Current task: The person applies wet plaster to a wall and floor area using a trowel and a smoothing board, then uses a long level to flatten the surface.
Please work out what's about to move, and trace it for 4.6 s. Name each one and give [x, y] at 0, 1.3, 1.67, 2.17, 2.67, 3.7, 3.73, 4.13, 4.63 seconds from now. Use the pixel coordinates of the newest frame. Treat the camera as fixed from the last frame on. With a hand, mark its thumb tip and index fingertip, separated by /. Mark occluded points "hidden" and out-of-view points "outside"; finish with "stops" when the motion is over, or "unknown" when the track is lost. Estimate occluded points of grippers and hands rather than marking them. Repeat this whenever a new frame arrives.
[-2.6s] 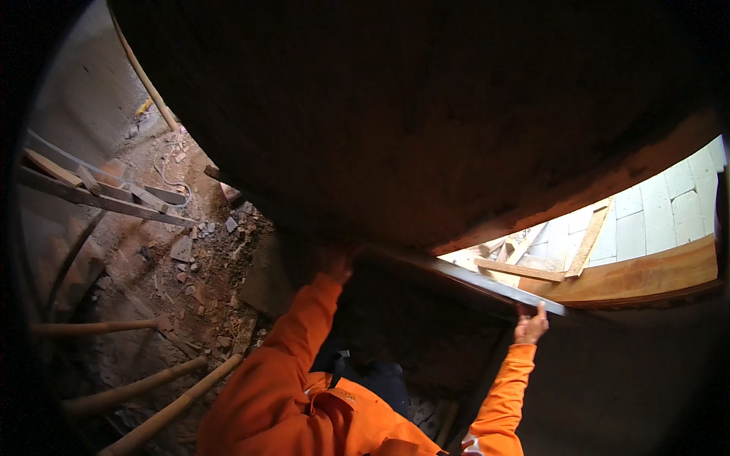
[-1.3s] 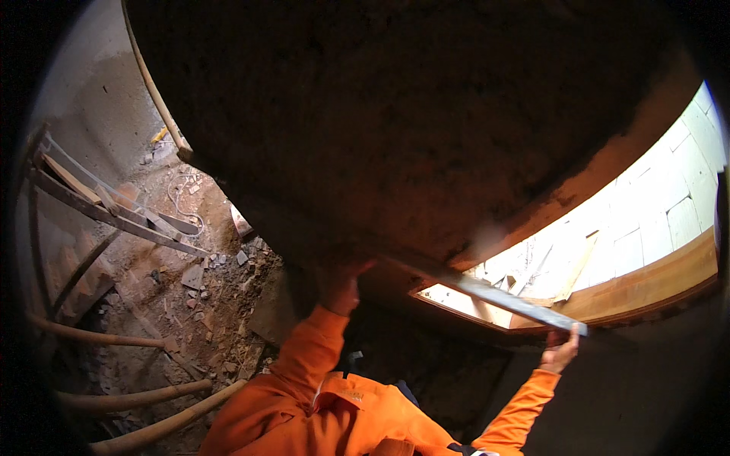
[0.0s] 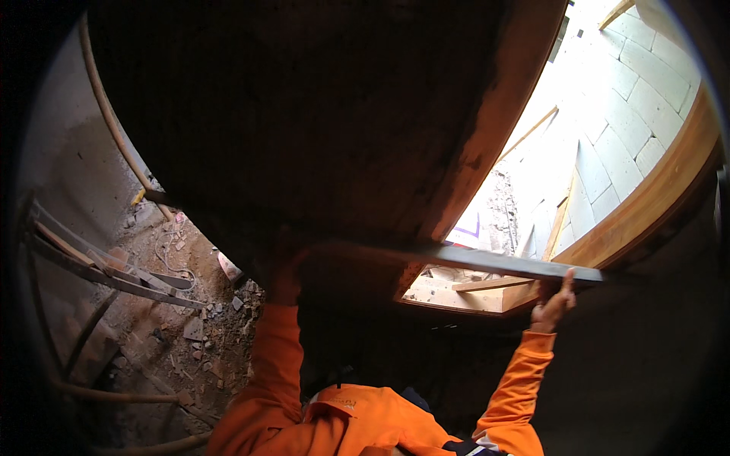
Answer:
long aluminium straightedge level: [371, 247] [439, 336] [440, 342] [445, 353] [446, 374] [386, 308] [384, 306] [355, 269] [344, 239]
left hand: [295, 252]/[294, 234] [357, 324]/[359, 322] [340, 336]/[344, 342] [359, 342]/[363, 342] [382, 351]/[386, 360] [291, 293]/[304, 283] [290, 291]/[302, 281] [300, 271]/[304, 262] [307, 233]/[302, 227]
right hand: [572, 269]/[559, 276] [559, 323]/[553, 332] [472, 330]/[474, 337] [458, 341]/[463, 342] [472, 359]/[472, 368] [552, 319]/[555, 301] [553, 318]/[556, 300] [537, 287]/[529, 288] [538, 271]/[530, 274]

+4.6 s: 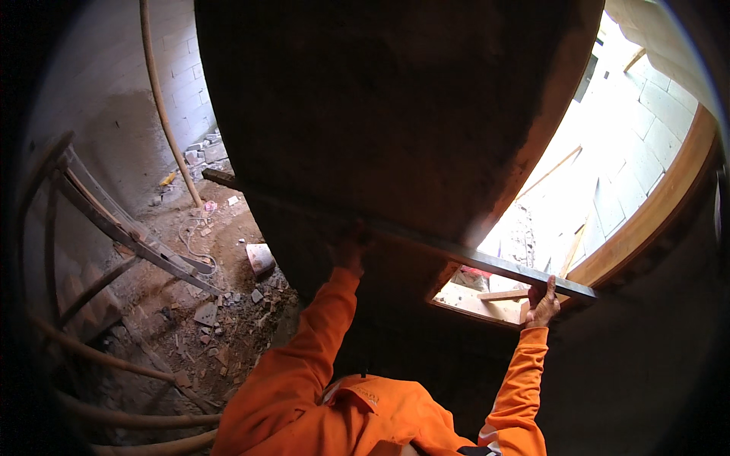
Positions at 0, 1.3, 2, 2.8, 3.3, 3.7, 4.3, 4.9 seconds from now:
long aluminium straightedge level: [394, 231] [429, 41] [414, 212] [411, 137] [398, 272] [413, 204] [392, 293] [398, 272]
left hand: [361, 222]/[353, 218] [375, 36]/[360, 30] [375, 197]/[369, 189] [361, 122]/[356, 114] [353, 261]/[348, 254] [385, 203]/[382, 194] [355, 287]/[358, 278] [366, 253]/[365, 248]
right hand: [554, 275]/[547, 280] [644, 198]/[638, 202] [585, 265]/[577, 273] [602, 246]/[595, 248] [526, 291]/[525, 294] [593, 264]/[586, 268] [510, 305]/[510, 308] [543, 294]/[540, 299]

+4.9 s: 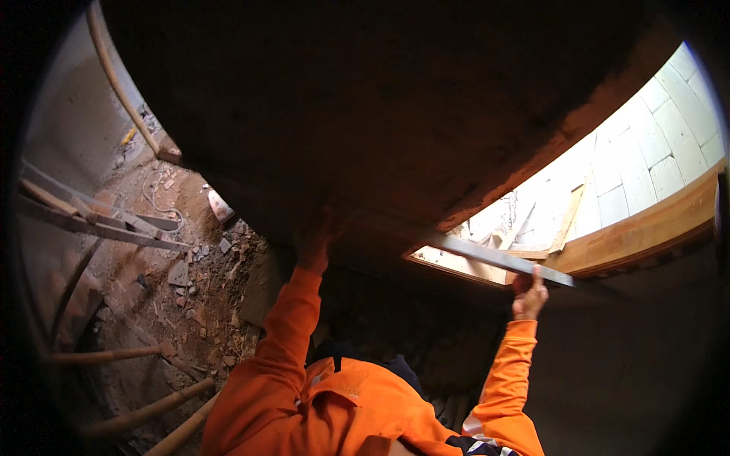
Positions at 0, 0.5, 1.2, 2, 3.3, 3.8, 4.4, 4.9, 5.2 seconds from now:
long aluminium straightedge level: [371, 222] [424, 310] [459, 389] outside hidden hidden hidden hidden hidden
pointed steel trowel: hidden hidden hidden hidden [348, 413] [348, 413] [338, 416] [375, 351] [469, 264]
left hand: [329, 211]/[329, 202] [318, 277]/[322, 275] [273, 285]/[268, 282] [262, 343]/[261, 338] [245, 278]/[244, 268] [272, 309]/[274, 305] [220, 319]/[220, 319] [241, 335]/[238, 335] [241, 318]/[243, 322]
right hand: [539, 267]/[535, 271] [496, 326]/[501, 326] [501, 345]/[491, 346] [607, 393]/[598, 397] [324, 433]/[323, 434] [325, 416]/[325, 416] [328, 426]/[331, 427] [361, 379]/[364, 378] [444, 322]/[448, 310]

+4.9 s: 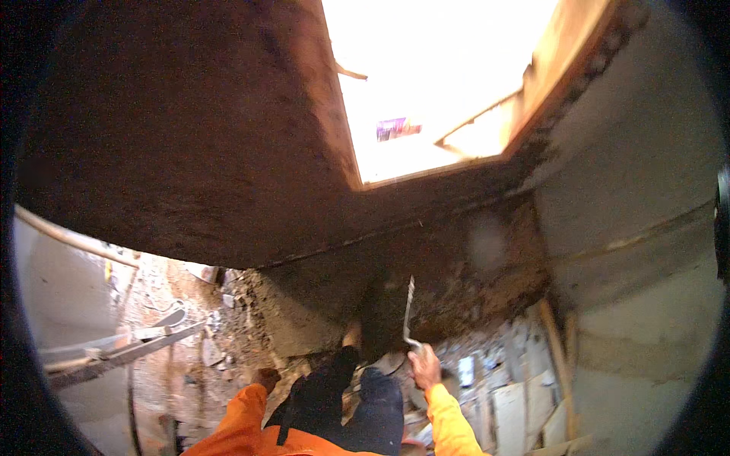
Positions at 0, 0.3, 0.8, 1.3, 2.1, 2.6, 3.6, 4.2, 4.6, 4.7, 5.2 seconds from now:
pointed steel trowel: [408, 313] [397, 120] outside [361, 51] [314, 55] [233, 100] [249, 69] [332, 204] [329, 245] [335, 222] [365, 277]
left hand: [279, 375]/[277, 376] [266, 359]/[270, 362] [276, 345]/[279, 347] [270, 344]/[272, 344] [251, 335]/[259, 336] [253, 366]/[256, 365] [290, 405]/[293, 404] [289, 412]/[295, 413] [278, 414]/[284, 419] [262, 407]/[266, 406] [216, 400]/[219, 398]
right hand: [412, 353]/[416, 351] [394, 232]/[403, 207] unknown

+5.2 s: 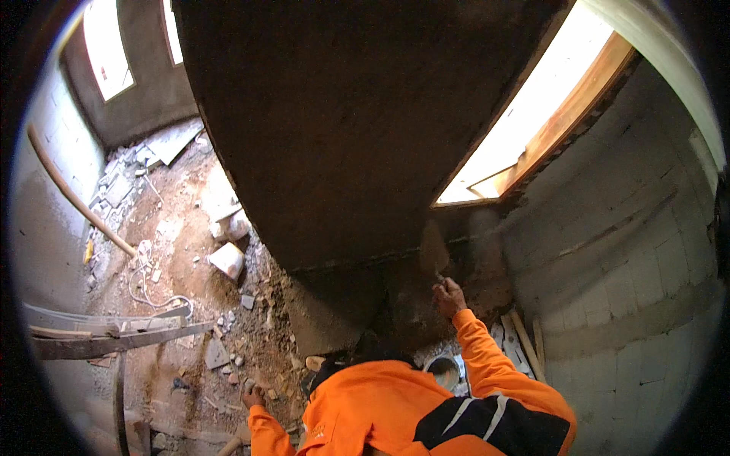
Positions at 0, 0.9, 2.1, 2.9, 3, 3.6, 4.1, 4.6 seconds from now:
pointed steel trowel: [435, 253] [404, 285] [370, 279] [363, 360] [376, 364] [373, 339] [362, 318] [376, 292]
left hand: [256, 389]/[258, 387] [284, 409]/[285, 407] [209, 405]/[213, 406] [197, 396]/[192, 396] [205, 397]/[203, 400] [189, 299]/[190, 297] [247, 321]/[245, 320] [288, 307]/[289, 302]
right hand: [440, 285]/[437, 286] [424, 302]/[430, 302] [373, 312]/[390, 302] [353, 381]/[363, 380] [359, 394]/[370, 389] [352, 353]/[361, 354] [356, 324]/[366, 323] [369, 305]/[377, 299]

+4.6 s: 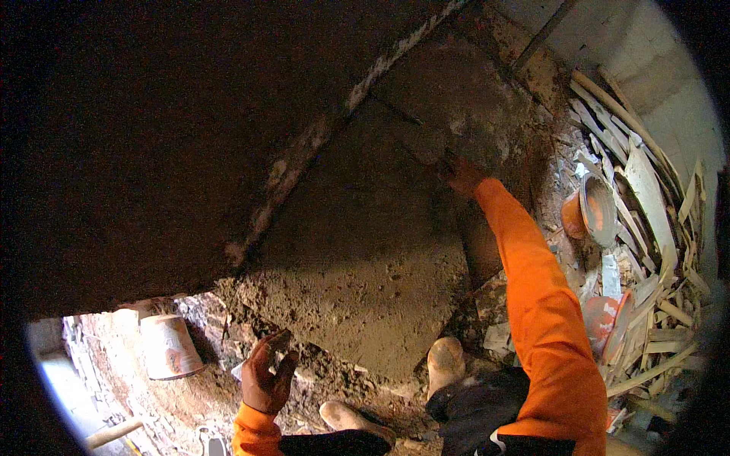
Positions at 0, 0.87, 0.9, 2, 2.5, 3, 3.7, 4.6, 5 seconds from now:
pointed steel trowel: [420, 148] [376, 210] [377, 212] [424, 298] [382, 288] [374, 289] hidden [398, 249] [413, 280]
left hand: [294, 358]/[286, 339] [330, 406]/[323, 382] [328, 407]/[322, 383] [364, 399]/[363, 384] [362, 416]/[355, 384] [359, 412]/[353, 378] [332, 410]/[321, 377] [207, 421]/[208, 414] [200, 427]/[212, 444]
right hand: [432, 182]/[433, 160] [414, 223]/[415, 209] [414, 225]/[415, 213] [410, 290]/[403, 286] [392, 301]/[393, 304] [390, 292]/[381, 297] unknown

